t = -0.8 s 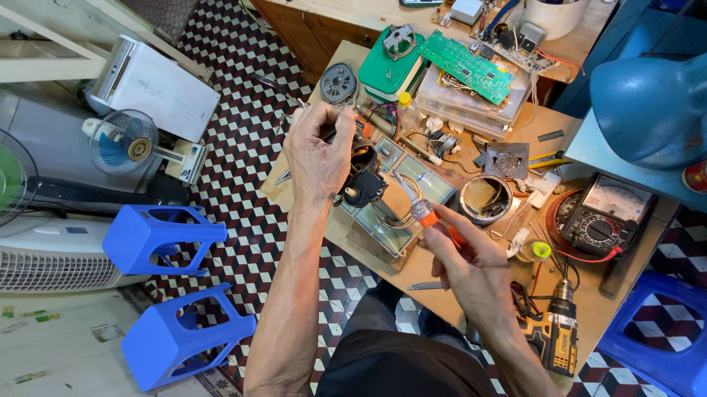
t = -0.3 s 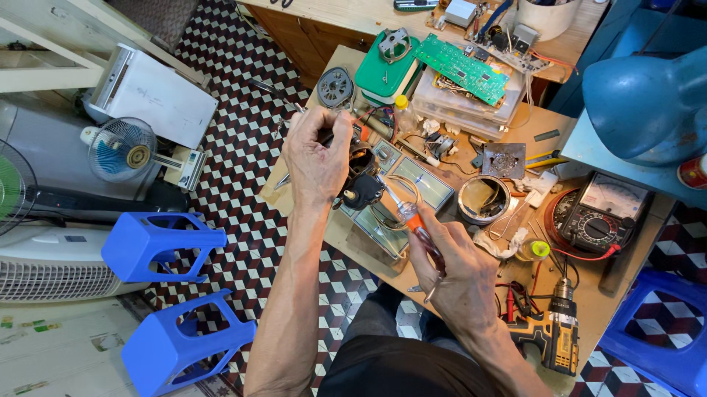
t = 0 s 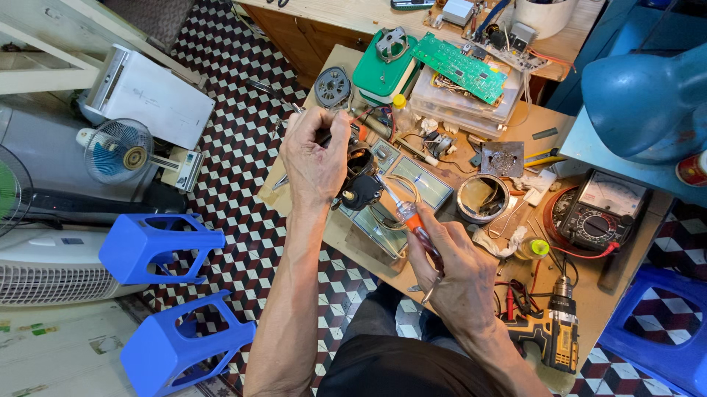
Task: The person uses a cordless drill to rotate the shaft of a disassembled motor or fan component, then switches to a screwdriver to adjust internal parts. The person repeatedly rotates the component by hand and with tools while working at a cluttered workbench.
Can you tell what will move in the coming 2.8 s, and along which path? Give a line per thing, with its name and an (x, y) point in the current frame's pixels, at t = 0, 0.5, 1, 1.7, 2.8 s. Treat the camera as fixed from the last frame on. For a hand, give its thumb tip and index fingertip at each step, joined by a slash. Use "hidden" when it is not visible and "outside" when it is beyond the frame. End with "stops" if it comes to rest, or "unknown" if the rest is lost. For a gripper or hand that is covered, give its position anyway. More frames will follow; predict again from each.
thin metal tool: (430, 291) (441, 275) (492, 234) (437, 289) (491, 249)
right hand: (410, 240)/(421, 203) (412, 236)/(420, 202) (433, 223)/(417, 229) (412, 236)/(421, 199) (428, 230)/(424, 213)

